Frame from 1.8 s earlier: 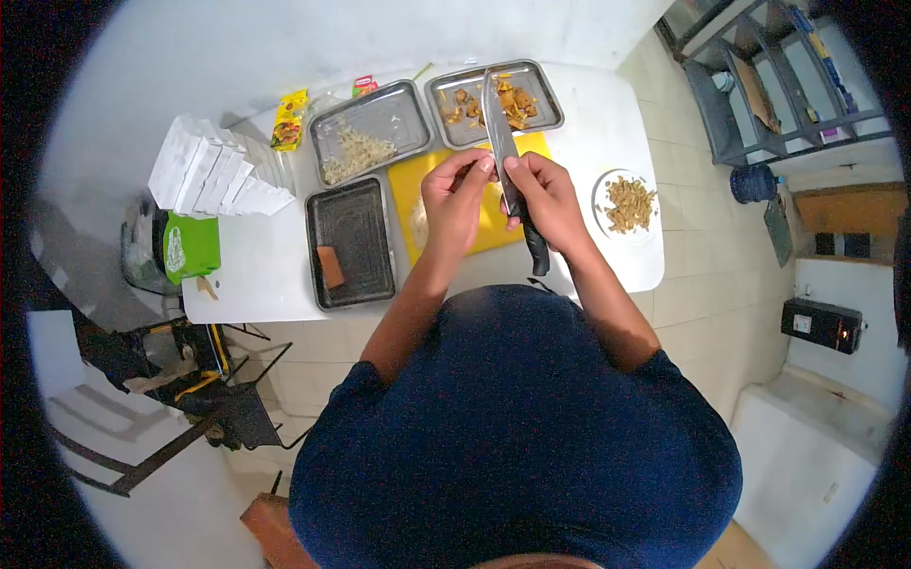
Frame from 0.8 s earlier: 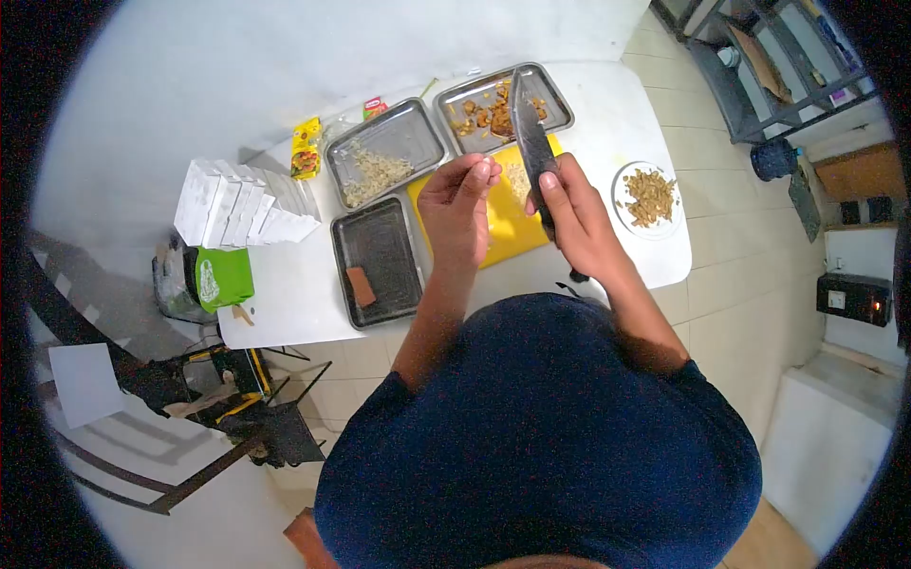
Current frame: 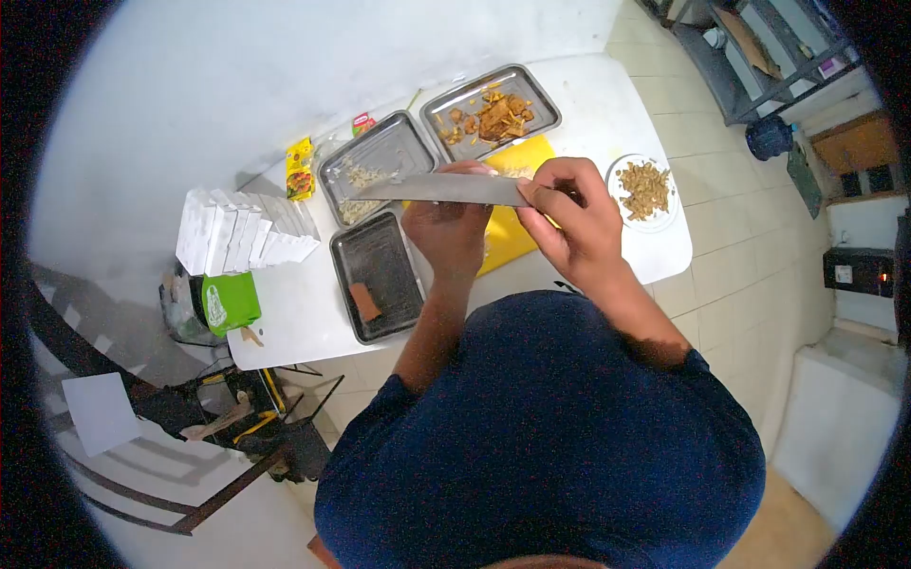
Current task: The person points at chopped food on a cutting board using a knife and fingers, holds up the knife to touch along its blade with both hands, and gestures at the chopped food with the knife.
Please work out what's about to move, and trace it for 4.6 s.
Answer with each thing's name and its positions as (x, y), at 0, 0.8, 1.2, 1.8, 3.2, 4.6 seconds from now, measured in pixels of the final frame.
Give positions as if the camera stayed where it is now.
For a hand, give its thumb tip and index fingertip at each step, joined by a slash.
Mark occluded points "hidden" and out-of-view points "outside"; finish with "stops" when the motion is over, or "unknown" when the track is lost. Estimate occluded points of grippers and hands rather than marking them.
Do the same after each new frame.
kitchen knife with black handle: (484, 189) (482, 195) (479, 202) (505, 186) (515, 173) (511, 181)
left hand: (491, 184)/(476, 172) (511, 187)/(462, 173) (506, 189)/(449, 185) (473, 183)/(419, 180) (463, 185)/(407, 191) (464, 179)/(450, 206)
right hand: (523, 213)/(527, 188) (535, 210)/(536, 179) (533, 213)/(534, 184) (545, 201)/(550, 182) (558, 190)/(562, 171) (554, 202)/(557, 184)

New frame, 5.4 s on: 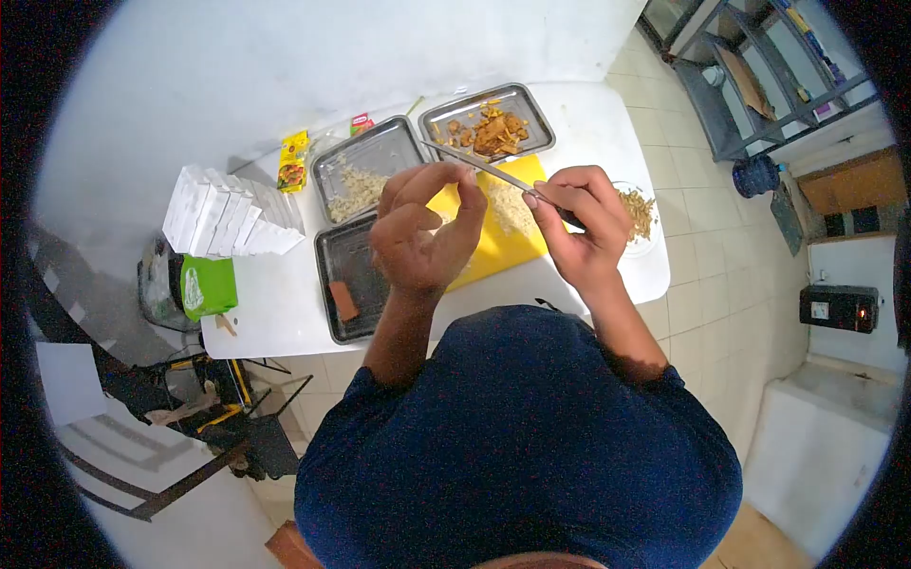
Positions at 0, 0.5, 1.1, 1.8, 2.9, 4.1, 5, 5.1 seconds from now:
kitchen knife with black handle: (512, 181) (512, 183) (520, 185) (517, 186) (525, 167) (536, 228) (529, 235) (522, 236)
left hand: (476, 179)/(442, 217) (479, 179)/(452, 219) (487, 182)/(456, 216) (496, 187)/(457, 234) (476, 157)/(442, 165) (514, 219)/(525, 213) (477, 236)/(459, 191) (471, 243)/(451, 202)
right hand: (535, 202)/(543, 189) (527, 197)/(534, 187) (533, 204)/(542, 194) (533, 204)/(538, 193) (537, 191)/(544, 186) (536, 226)/(530, 232) (538, 261)/(539, 224) (531, 265)/(527, 235)

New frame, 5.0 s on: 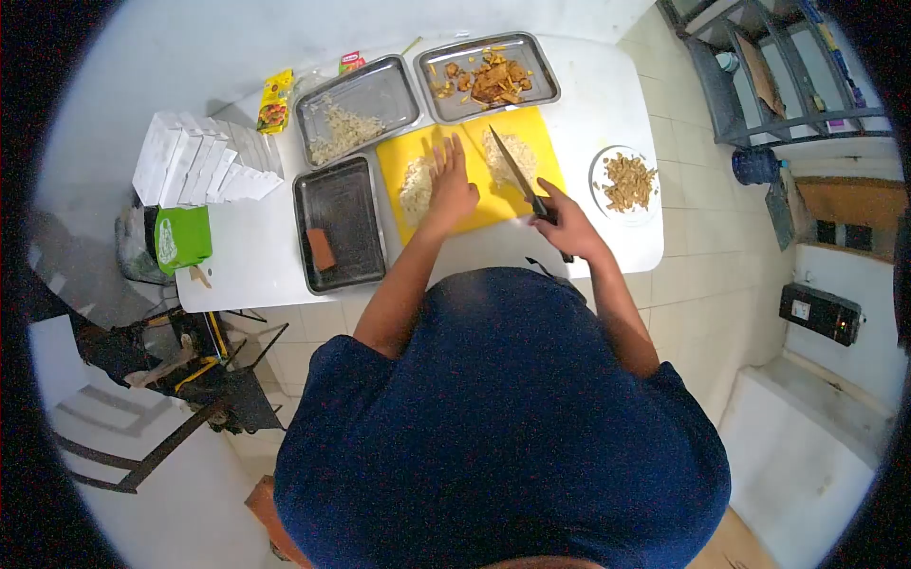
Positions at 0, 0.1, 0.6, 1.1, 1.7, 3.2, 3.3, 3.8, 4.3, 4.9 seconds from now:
kitchen knife with black handle: (528, 191) (519, 191) (506, 210) (510, 205) (491, 215) (490, 211) (493, 212) (517, 213) stops
left hand: (470, 186)/(455, 137) (462, 193)/(444, 147) (456, 231)/(450, 192) (461, 239)/(458, 207) (448, 207)/(442, 186) (434, 168)/(438, 162) (440, 171)/(445, 164) (473, 192)/(474, 185) (473, 219)/(484, 196) (474, 224)/(483, 195)
right hand: (535, 219)/(539, 179) (526, 222)/(525, 190) (515, 232)/(513, 218) (522, 222)/(521, 209) (498, 226)/(495, 217) (495, 224)/(495, 214) (499, 223)/(499, 213) (524, 228)/(526, 216) stops

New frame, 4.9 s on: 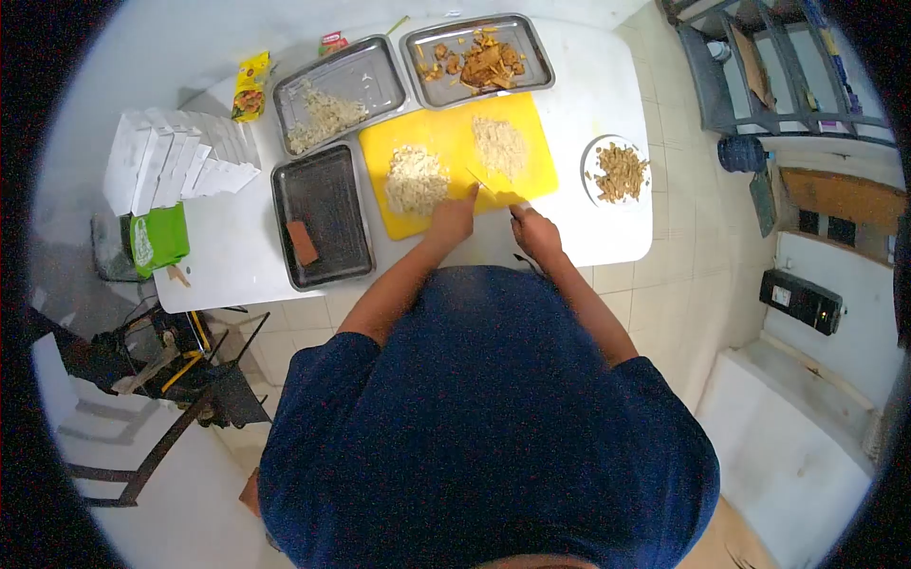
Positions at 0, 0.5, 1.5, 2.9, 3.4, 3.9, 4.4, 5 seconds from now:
kitchen knife with black handle: (504, 203) (507, 205) (501, 202) (505, 211) (513, 210) (514, 219) stops
right hand: (515, 221)/(515, 208) (516, 225)/(514, 209) (508, 216)/(506, 201) (512, 228)/(513, 216) (525, 226)/(524, 213) (528, 239)/(523, 220) (515, 227)/(509, 212) (521, 233)/(512, 214)

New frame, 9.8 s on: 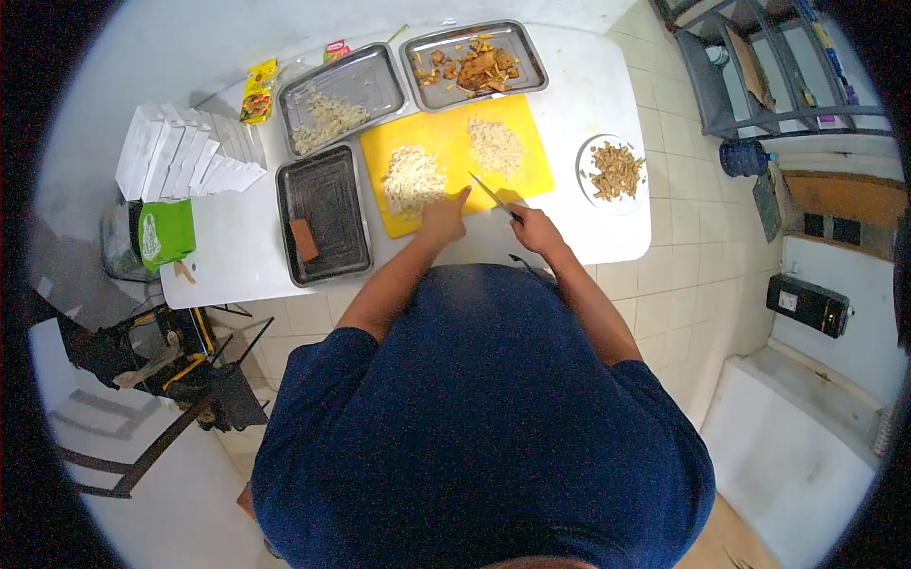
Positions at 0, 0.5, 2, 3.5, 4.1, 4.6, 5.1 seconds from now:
kitchen knife with black handle: (505, 208) (509, 207) (492, 198) (493, 191) (494, 199) (511, 201) (508, 189)
left hand: (455, 223)/(467, 189) (456, 224)/(467, 188) (460, 223)/(467, 185) (456, 222)/(461, 183) (463, 214)/(460, 174) (458, 193)/(461, 155) (457, 168)/(470, 165)
right hand: (513, 224)/(511, 208) (515, 223)/(513, 206) (498, 212)/(499, 196) (503, 204)/(500, 192) (497, 207)/(495, 195) (514, 213)/(511, 204) (517, 212)/(514, 194)

